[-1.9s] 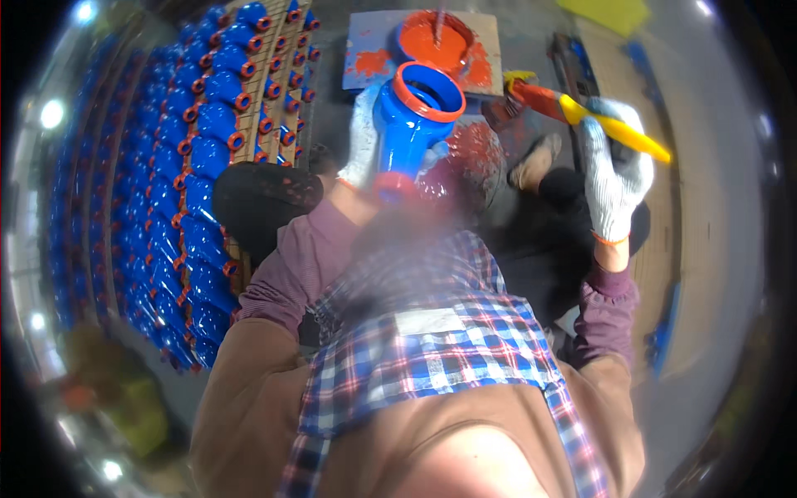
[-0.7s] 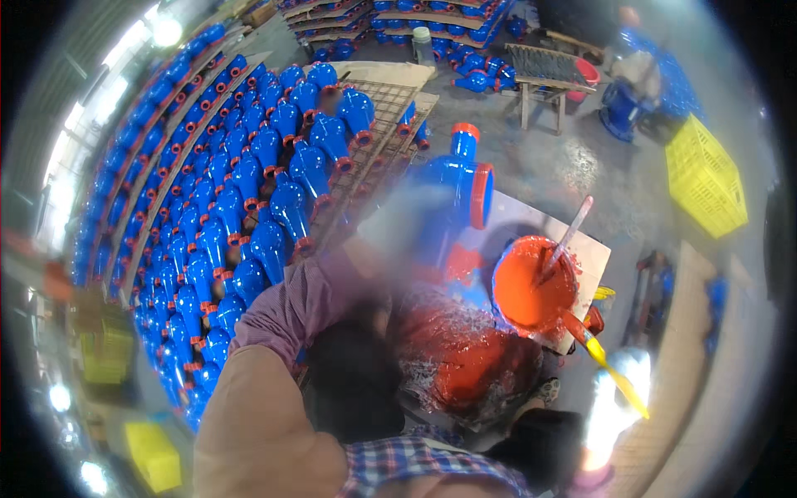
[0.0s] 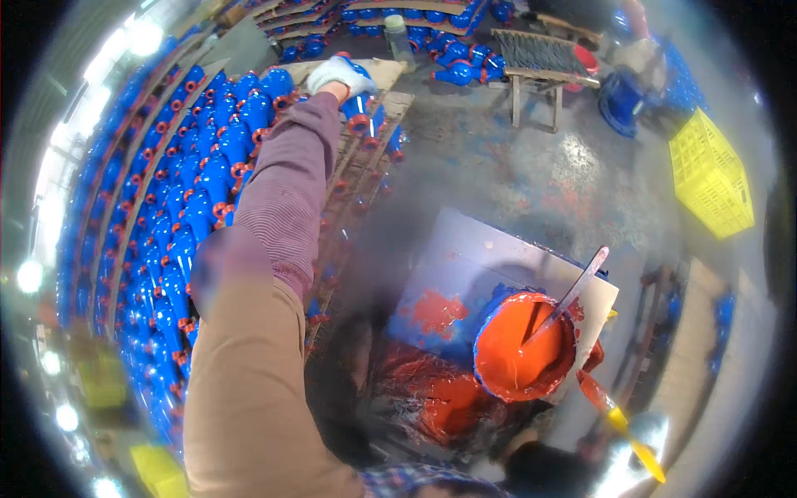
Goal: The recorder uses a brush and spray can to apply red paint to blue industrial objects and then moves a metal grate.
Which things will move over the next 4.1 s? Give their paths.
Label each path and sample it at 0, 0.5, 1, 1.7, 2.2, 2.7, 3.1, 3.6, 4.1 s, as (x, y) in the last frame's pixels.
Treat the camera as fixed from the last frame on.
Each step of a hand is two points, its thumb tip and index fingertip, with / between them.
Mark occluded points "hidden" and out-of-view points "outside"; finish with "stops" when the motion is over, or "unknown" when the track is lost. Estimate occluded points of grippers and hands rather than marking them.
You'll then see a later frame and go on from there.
blue valve body with red rims: (352, 90) (338, 99) (375, 150) (375, 150) hidden hidden hidden hidden hidden
yellow-handled paintbrush: (619, 421) (616, 418) (634, 407) (614, 359) (636, 360) stops
left hand: (373, 89)/(345, 75) (349, 85)/(318, 78) (362, 422)/(374, 391) (420, 469)/(435, 453) (421, 458)/(432, 439) (370, 399)/(372, 380) (412, 400)/(412, 383) (525, 439)/(538, 422) (667, 414)/(659, 412)
right hand: (612, 427)/(616, 424) (632, 421)/(630, 424) (632, 402)/(645, 380) (607, 317)/(598, 323) (600, 361)/(595, 354) (651, 483)/(645, 480) (655, 485)/(650, 485) outside outside

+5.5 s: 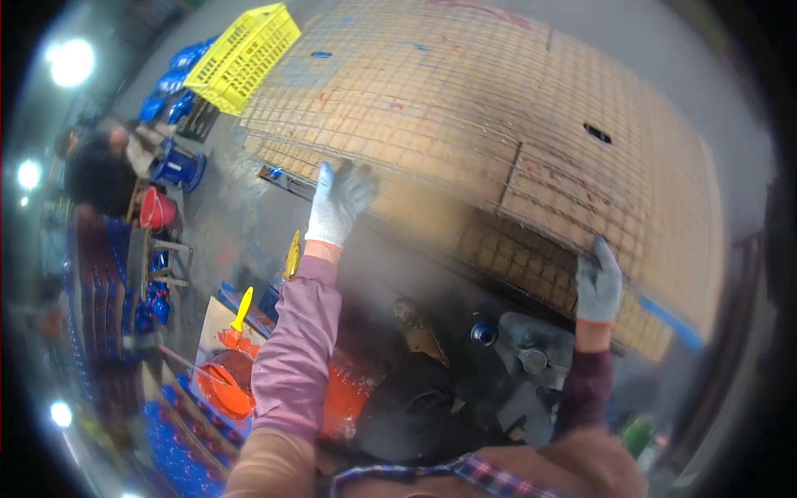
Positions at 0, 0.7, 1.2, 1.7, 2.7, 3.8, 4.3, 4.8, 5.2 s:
metal wire grate with cardboard backing: (479, 124) (393, 161) (356, 202) (207, 332) outside outside outside outside outside
left hand: (319, 163)/(352, 166) (226, 190)/(231, 183) (144, 281)/(144, 272) (228, 493)/(220, 490) outside outside outside outside outside
right hand: (584, 260)/(593, 238) (635, 301)/(637, 289) (668, 274)/(662, 249) (670, 121)/(666, 98) (261, 409)/(254, 410) (253, 416)/(265, 407) (272, 443)/(288, 433) (259, 424)/(275, 417) (255, 430)/(261, 426)

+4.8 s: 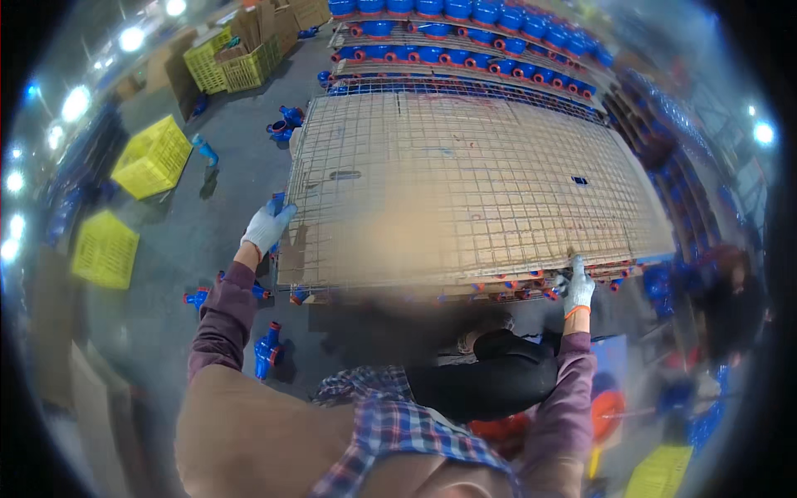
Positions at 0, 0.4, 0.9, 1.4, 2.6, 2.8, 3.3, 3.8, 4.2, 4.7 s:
metal wire grate with cardboard backing: (461, 187) (463, 178) (450, 189) (484, 188) (574, 177) (577, 174) (633, 203) stops
left hand: (293, 207)/(283, 203) (304, 189)/(298, 185) (316, 178)/(307, 175) (317, 175)/(305, 170) (547, 215)/(570, 209) (551, 213)/(573, 205) (574, 221)/(583, 207) (596, 365)/(607, 372) (588, 371)/(598, 384) (588, 374)/(598, 384)
right hand: (580, 254)/(567, 264) (579, 244)/(577, 251) (586, 238)/(583, 244) (586, 240)/(577, 247) outside outside (569, 491)/(573, 489) outside outside outside

